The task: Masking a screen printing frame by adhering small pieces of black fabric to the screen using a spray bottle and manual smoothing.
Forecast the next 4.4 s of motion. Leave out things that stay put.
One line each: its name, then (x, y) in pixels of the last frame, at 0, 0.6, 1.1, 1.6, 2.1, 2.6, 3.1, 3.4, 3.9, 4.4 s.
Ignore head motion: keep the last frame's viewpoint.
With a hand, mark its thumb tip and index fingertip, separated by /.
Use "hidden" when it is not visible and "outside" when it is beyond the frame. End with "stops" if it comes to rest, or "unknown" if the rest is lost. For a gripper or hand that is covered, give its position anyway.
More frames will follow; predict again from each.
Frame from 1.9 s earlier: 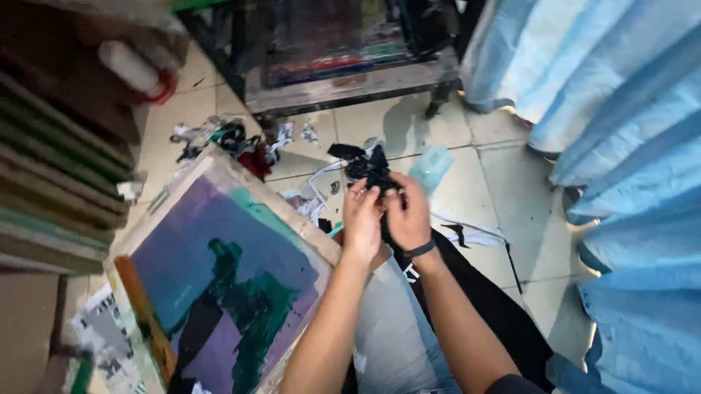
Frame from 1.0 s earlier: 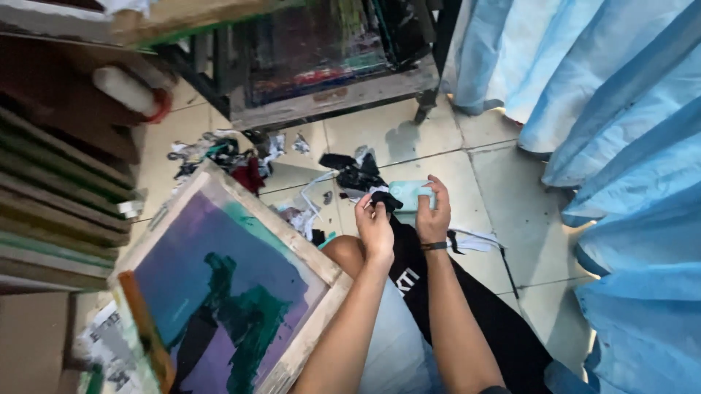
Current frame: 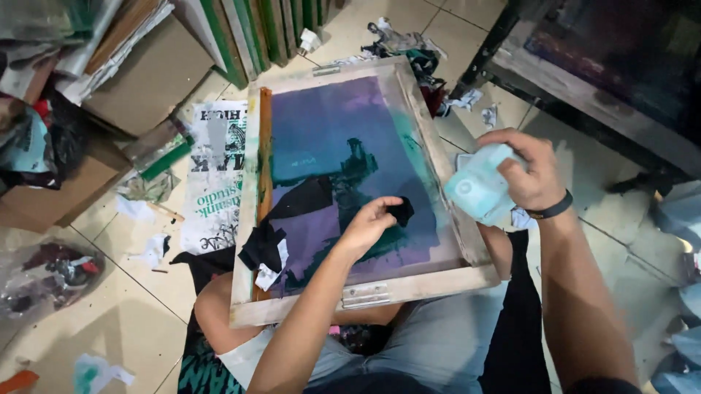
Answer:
pale blue plastic jug: (482, 186) (396, 192) (456, 168) (442, 168) (452, 151) (454, 146) (461, 156) (458, 158) (434, 157) (435, 157)
small wad of black fabric: (401, 211) (349, 192) (366, 205) (370, 219) (376, 213) (378, 213) (379, 212) (377, 210) (367, 219) (371, 226)
left hand: (395, 221)/(402, 201) (339, 200)/(341, 199) (362, 202)/(365, 201) (359, 205)/(374, 203) (370, 210)/(376, 204) (372, 211)/(373, 202) (371, 212)/(378, 201) (370, 210)/(379, 200) (360, 199)/(377, 199) (369, 207)/(381, 213)
right hand: (497, 157)/(476, 137) (386, 167)/(375, 151) (378, 173)/(387, 161) (360, 191)/(368, 175) (371, 184)/(377, 166) (365, 186)/(382, 173) (370, 177)/(396, 177) (374, 176)/(400, 178) (347, 202)/(350, 174) (341, 220)/(357, 185)

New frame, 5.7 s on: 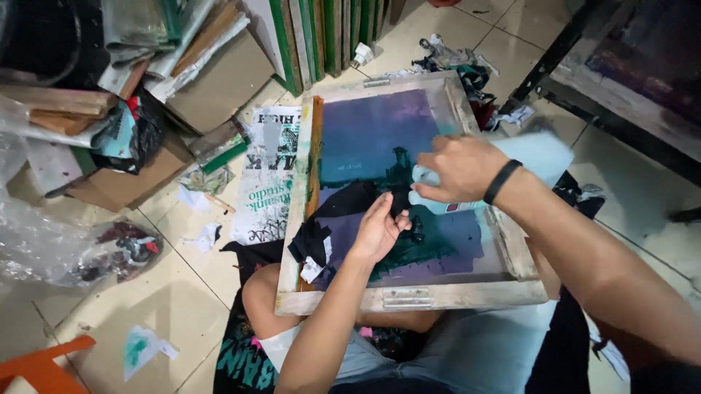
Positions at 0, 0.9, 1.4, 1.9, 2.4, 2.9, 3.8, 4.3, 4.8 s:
pale blue plastic jug: (504, 167) (495, 162) (481, 164) (481, 180) (516, 196) (577, 212) (460, 197) (506, 196) (501, 192)
small wad of black fabric: (400, 205) (409, 214) (403, 216) (402, 215) (422, 222) (466, 219) (374, 208) (410, 208) (406, 222)
left hand: (388, 197)/(394, 201) (402, 204)/(410, 205) (390, 197)/(397, 203) (390, 199)/(399, 203) (418, 208)/(420, 207) (457, 202)/(469, 205) (369, 207)/(376, 206) (401, 200)/(412, 210) (399, 211)/(410, 219)
right hand: (415, 189)/(420, 165) (395, 192)/(419, 176) (383, 193)/(406, 178) (390, 197)/(416, 184) (424, 200)/(452, 195) (484, 193)/(509, 189) (375, 205)/(400, 195) (414, 185)/(459, 193) (393, 194)/(443, 199)

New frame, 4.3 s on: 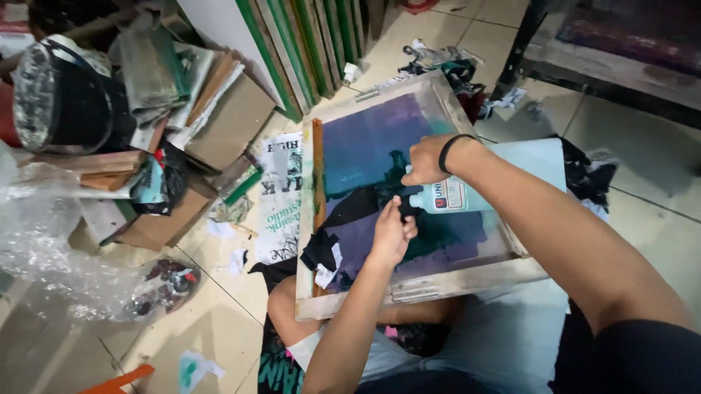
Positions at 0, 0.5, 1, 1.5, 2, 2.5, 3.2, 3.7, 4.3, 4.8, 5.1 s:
pale blue plastic jug: (495, 177) (483, 175) (459, 175) (422, 167) (527, 113) (618, 181) (582, 189) stops
small wad of black fabric: (406, 205) (404, 219) (392, 221) (376, 197) (455, 127) (571, 179) (468, 158) (394, 186) (460, 202) (460, 218) (460, 219)
left hand: (396, 198)/(408, 206) (396, 209)/(408, 215) (385, 213)/(394, 219) (361, 188)/(374, 199) (443, 120)/(456, 139) (559, 176)/(565, 175) (455, 148)/(462, 157) (384, 178)/(394, 173) (440, 200)/(445, 195) (441, 213)/(446, 205) (441, 209)/(448, 202)
right hand: (398, 181)/(443, 182) (380, 192)/(426, 189) (370, 201)/(389, 185) (413, 149)/(407, 137) (565, 90)/(566, 83) (640, 177)/(644, 188) (500, 148)/(483, 145) (402, 183)/(404, 183) (465, 209)/(466, 205) (461, 219)/(460, 213) (461, 221)/(459, 215)

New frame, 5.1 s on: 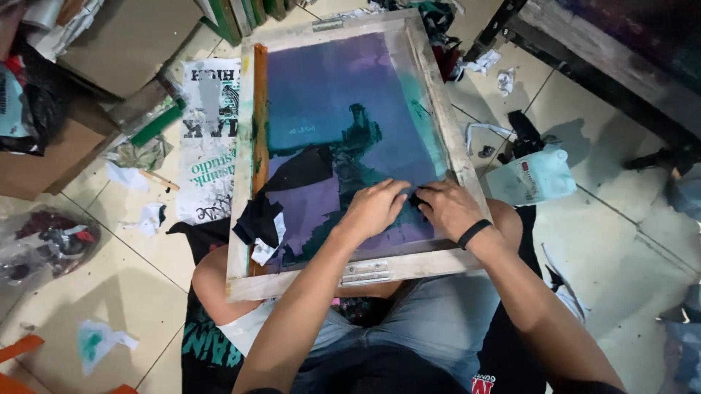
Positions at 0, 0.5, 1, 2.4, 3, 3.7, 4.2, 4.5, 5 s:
small wad of black fabric: (416, 199) (416, 207) (407, 194) (422, 197) (429, 225) (419, 193) (414, 201) (417, 191) (417, 188)
left hand: (403, 194)/(410, 185) (397, 201)/(405, 195) (391, 200)/(400, 192) (415, 199)/(425, 190) (413, 201)/(419, 189) (411, 206)/(418, 196) (415, 206)/(416, 193) (410, 204)/(415, 195) (408, 204)/(414, 195)
right hand: (417, 202)/(416, 195) (417, 207)/(416, 202) (407, 193)/(407, 190) (428, 199)/(429, 194) (432, 225)/(435, 219) (425, 195)/(422, 187) (425, 203)/(424, 204) (422, 190)/(423, 186) (421, 186)/(420, 181)

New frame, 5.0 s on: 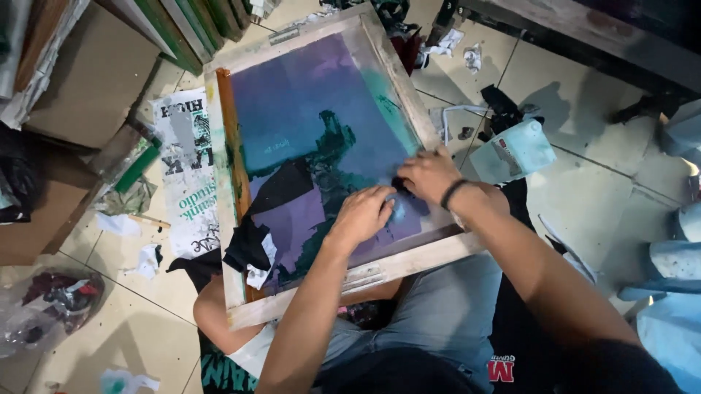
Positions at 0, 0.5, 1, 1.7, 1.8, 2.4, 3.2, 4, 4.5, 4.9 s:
small wad of black fabric: (400, 183) (403, 182) (400, 187) (413, 213) (409, 213) (400, 193) (382, 169) (393, 188) (391, 184) (384, 173)
left hand: (390, 202)/(396, 192) (398, 200)/(404, 190) (388, 196)/(394, 186) (386, 200)/(389, 189) (388, 198)/(389, 188) (383, 196)/(388, 188) (384, 196)/(384, 185) stops
right hand: (404, 180)/(401, 176) (406, 181)/(404, 174) (398, 181)/(407, 185) (414, 209)/(416, 209) (409, 205)/(410, 205) (404, 192)/(400, 192) (386, 165)/(380, 161) (399, 185)/(387, 177) (397, 180)/(394, 180) (384, 172)/(387, 177)

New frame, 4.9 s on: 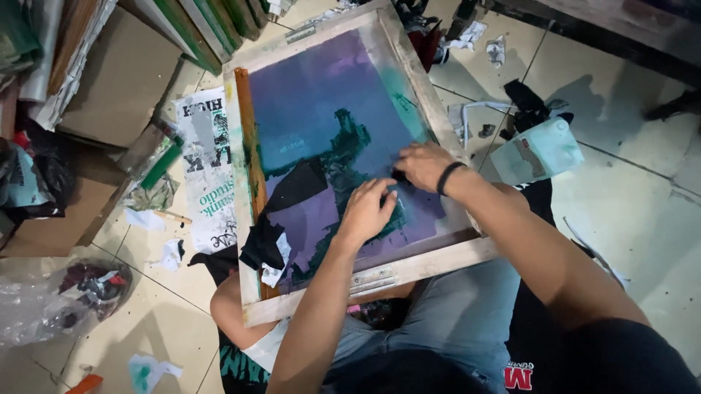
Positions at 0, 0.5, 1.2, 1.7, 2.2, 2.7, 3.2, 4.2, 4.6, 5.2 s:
small wad of black fabric: (399, 174) (401, 179) (410, 186) (400, 171) (397, 170) (402, 186) (419, 207) (421, 222) (394, 170) (394, 174)
right hand: (398, 173)/(401, 178) (406, 176)/(405, 176) (413, 184)/(413, 181) (406, 172)/(401, 168) (406, 166)/(398, 165) (402, 186)/(409, 174) (424, 202)/(421, 205) (425, 219)/(424, 222) (399, 161)/(399, 166) (403, 168)/(399, 170)

